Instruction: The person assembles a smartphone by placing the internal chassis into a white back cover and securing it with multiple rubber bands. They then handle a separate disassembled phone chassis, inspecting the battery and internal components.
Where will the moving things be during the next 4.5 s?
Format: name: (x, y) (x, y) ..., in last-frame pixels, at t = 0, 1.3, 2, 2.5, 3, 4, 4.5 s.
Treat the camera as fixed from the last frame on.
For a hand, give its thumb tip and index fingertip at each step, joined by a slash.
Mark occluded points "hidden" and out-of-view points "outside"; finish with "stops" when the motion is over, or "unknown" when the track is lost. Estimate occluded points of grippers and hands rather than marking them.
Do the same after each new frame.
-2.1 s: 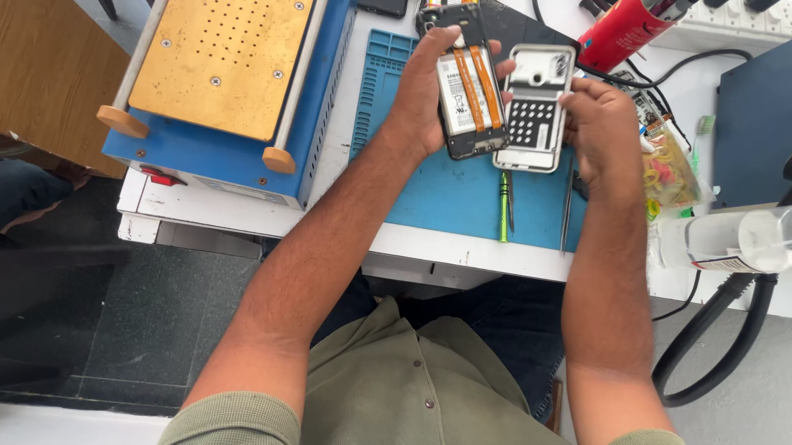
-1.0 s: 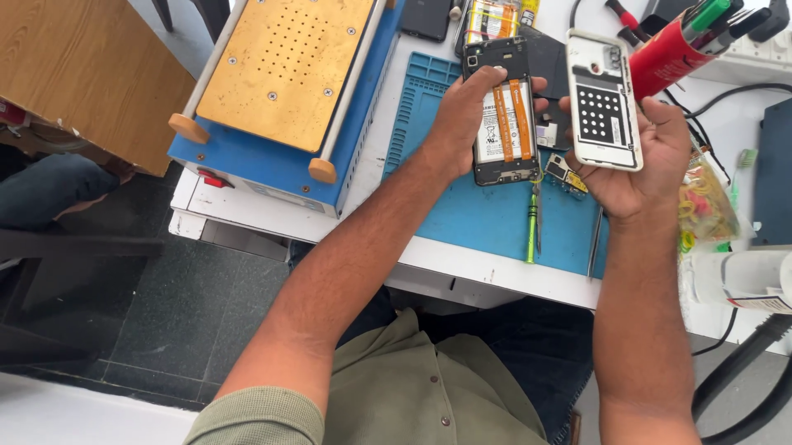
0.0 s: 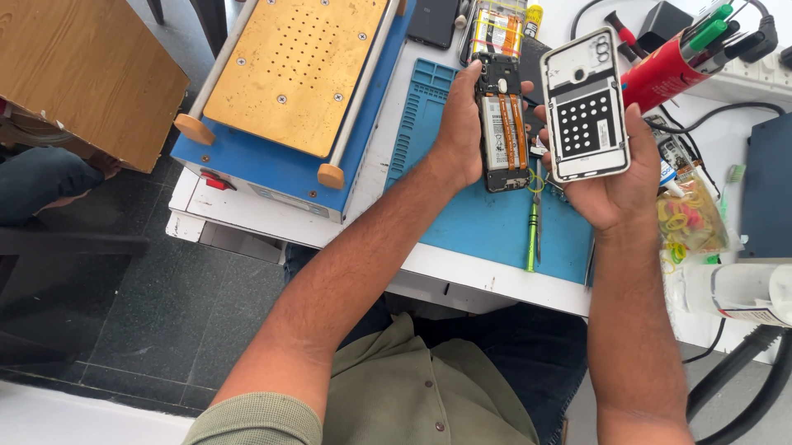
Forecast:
black phone chassis with battery and screen: (502, 124) (511, 130) (521, 156) (545, 176) (545, 179) (541, 192) (544, 188)
white phone back cover: (585, 106) (575, 112) (604, 104) stops
left hand: (471, 67)/(517, 76) (493, 62)/(525, 71) (540, 145)/(553, 114) (547, 106)/(584, 139) (554, 112)/(573, 150) (571, 146)/(581, 168) (568, 154)/(581, 159)
right hand: (640, 98)/(569, 97) (555, 140)/(591, 100) (548, 181)/(552, 143) (548, 152)/(575, 118) (554, 148)/(577, 123) (591, 139)/(581, 135) (599, 131)/(587, 128)

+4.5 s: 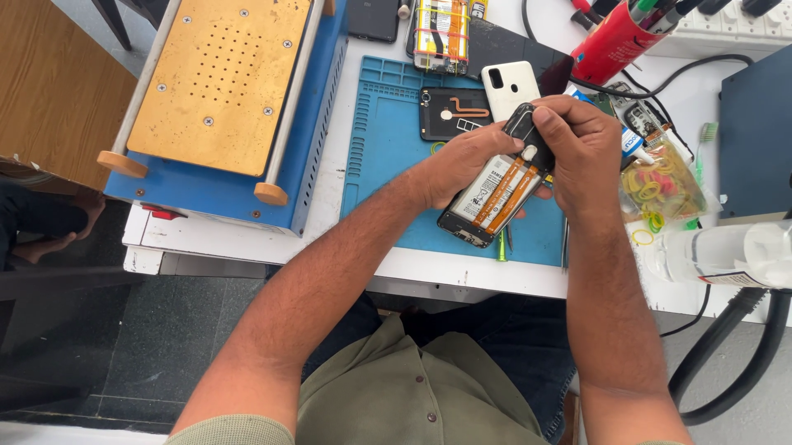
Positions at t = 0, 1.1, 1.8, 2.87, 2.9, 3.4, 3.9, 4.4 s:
black phone chassis with battery and screen: (499, 177) (458, 107) (436, 93) hidden hidden hidden hidden hidden
white phone back cover: (511, 89) (547, 71) (444, 87) (447, 82) (446, 82) (450, 83) (466, 87) (453, 94)
left hand: (516, 139)/(534, 142) (404, 53)/(460, 38) (401, 55)/(469, 51) (446, 73)/(454, 20) (443, 71)/(451, 19) (443, 68)/(449, 16) (398, 39)/(431, 43) (387, 41)/(415, 49)
right hand: (543, 111)/(532, 110) (534, 113)/(559, 76) (450, 154)/(479, 89) (507, 109)/(487, 110) (512, 108)/(478, 121) (521, 109)/(482, 127) (504, 114)/(479, 119) (474, 136)/(463, 130)

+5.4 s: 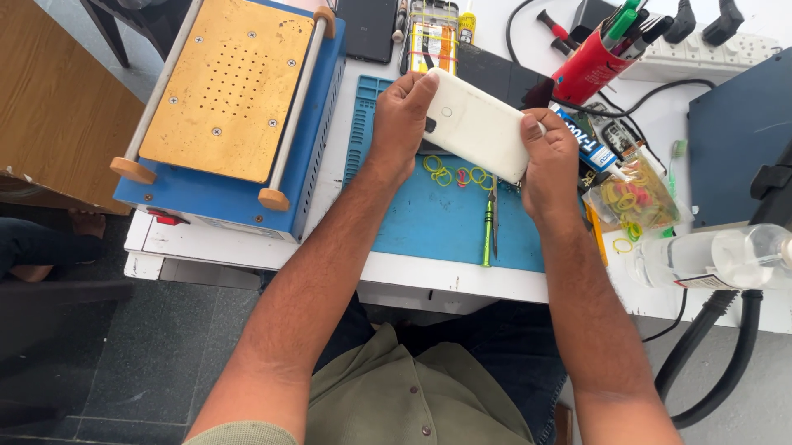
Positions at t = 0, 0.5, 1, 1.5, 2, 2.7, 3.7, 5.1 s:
black phone chassis with battery and screen: hidden hidden hidden hidden hidden hidden (468, 106) (482, 90)
white phone back cover: (478, 125) (476, 130) (481, 129) (504, 99) (481, 126) (477, 111) (432, 79) (477, 92)
left hand: (432, 74)/(444, 88) (435, 69)/(446, 92) (436, 73)/(451, 86) (480, 107)/(483, 91) (465, 96)/(473, 94) (466, 110)/(470, 57) (491, 128)/(495, 114) (471, 98)/(458, 42)
right hand: (530, 116)/(519, 120) (528, 116)/(517, 121) (535, 113)/(523, 118) (565, 103)/(546, 103) (496, 136)/(481, 119) (517, 158)/(475, 122) (482, 144)/(496, 158) (509, 123)/(483, 126)

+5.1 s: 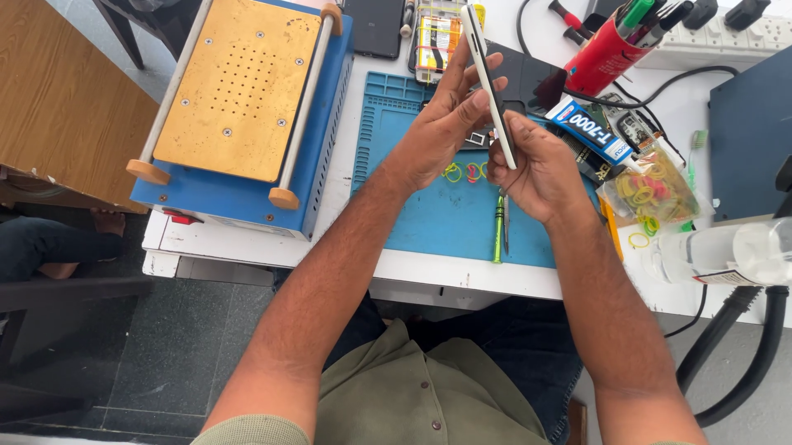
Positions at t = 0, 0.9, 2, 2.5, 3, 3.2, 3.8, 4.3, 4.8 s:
black phone chassis with battery and screen: (491, 84) (454, 75) (505, 116) (506, 117) (514, 96) (517, 135) (501, 138) (447, 89) (428, 85)
white phone back cover: (486, 87) (439, 78) (504, 104) (506, 84) (482, 122) (476, 133) hidden hidden hidden
left hand: (480, 93)/(467, 36) (423, 67)/(461, 62) (491, 111)/(499, 99) (474, 90)/(495, 65) (422, 68)/(479, 57) (444, 73)/(506, 100) (471, 112)/(522, 130) (412, 77)/(466, 67) (391, 67)/(448, 55)
right hand: (519, 117)/(492, 120) (644, 94)/(545, 76) (532, 113)/(543, 89) (550, 105)/(547, 98) (567, 100)/(563, 71) (585, 102)/(566, 81) (556, 90)/(561, 66) outside outside

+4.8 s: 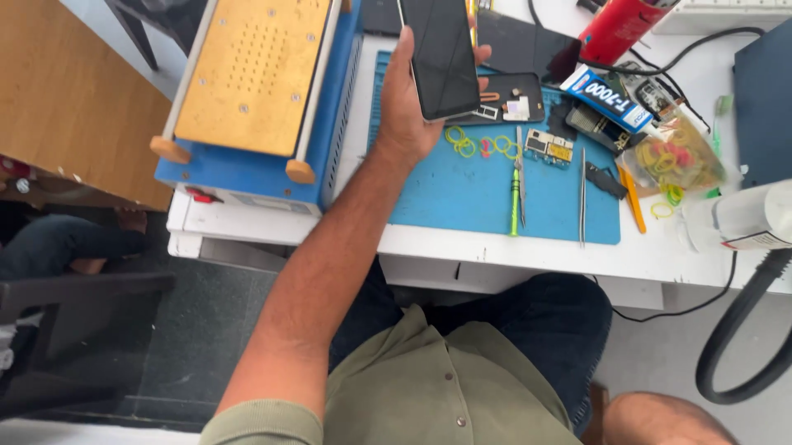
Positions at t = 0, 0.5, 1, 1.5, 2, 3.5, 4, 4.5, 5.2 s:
white phone back cover: hidden hidden hidden (426, 51) (495, 49) (505, 115) (488, 96) (424, 52) (433, 61)
left hand: (403, 35)/(460, 20) (403, 26)/(458, 4) (403, 27)/(458, 7) (428, 31)/outside (511, 102)/(463, 3) (504, 96)/(502, 79) (475, 57)/(484, 58) (385, 24)/(413, 11) (388, 28)/(444, 14)
right hand: outside (559, 204)/(570, 205) (525, 81)/(521, 73) (517, 93)/(513, 84) (512, 93)/(511, 85) (521, 98)/(522, 62) (543, 63)/(522, 50) (628, 33)/(574, 24) (500, 98)/(497, 92)

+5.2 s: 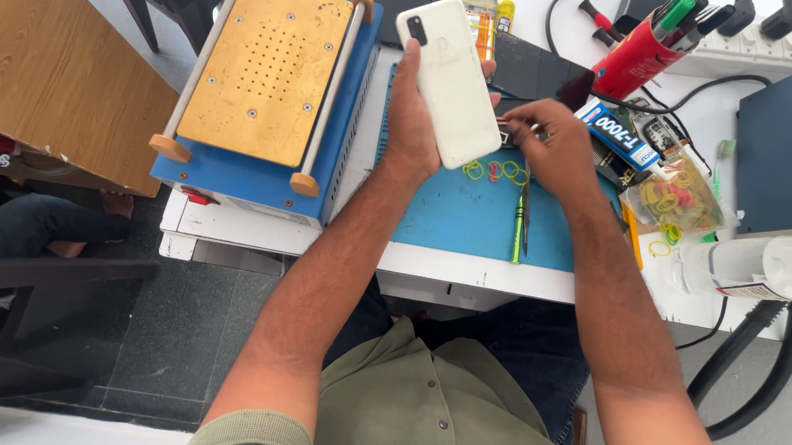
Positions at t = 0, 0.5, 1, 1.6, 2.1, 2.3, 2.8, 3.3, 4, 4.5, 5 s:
white phone back cover: (450, 84) (463, 96) (442, 92) (438, 90) (442, 93) (445, 94) (448, 94) (449, 94) (432, 84) (446, 90) (455, 93)
left hand: (409, 47)/(465, 37) (430, 54)/(478, 56) (413, 52)/(445, 47) (410, 55)/(433, 40) (413, 52)/(446, 48) (417, 54)/(444, 47) (421, 57)/(449, 50) (422, 59)/(450, 52) (397, 51)/(430, 32) (401, 52)/(458, 45) (421, 54)/(468, 50)
right hand: (513, 126)/(510, 119) (502, 144)/(503, 134) (522, 130)/(520, 122) (539, 123)/(538, 112) (534, 124)/(539, 119) (548, 114)/(549, 116) (555, 115)/(549, 114) (523, 137)/(524, 124) (541, 129)/(541, 121) (512, 166)/(511, 157) (516, 170)/(522, 165)

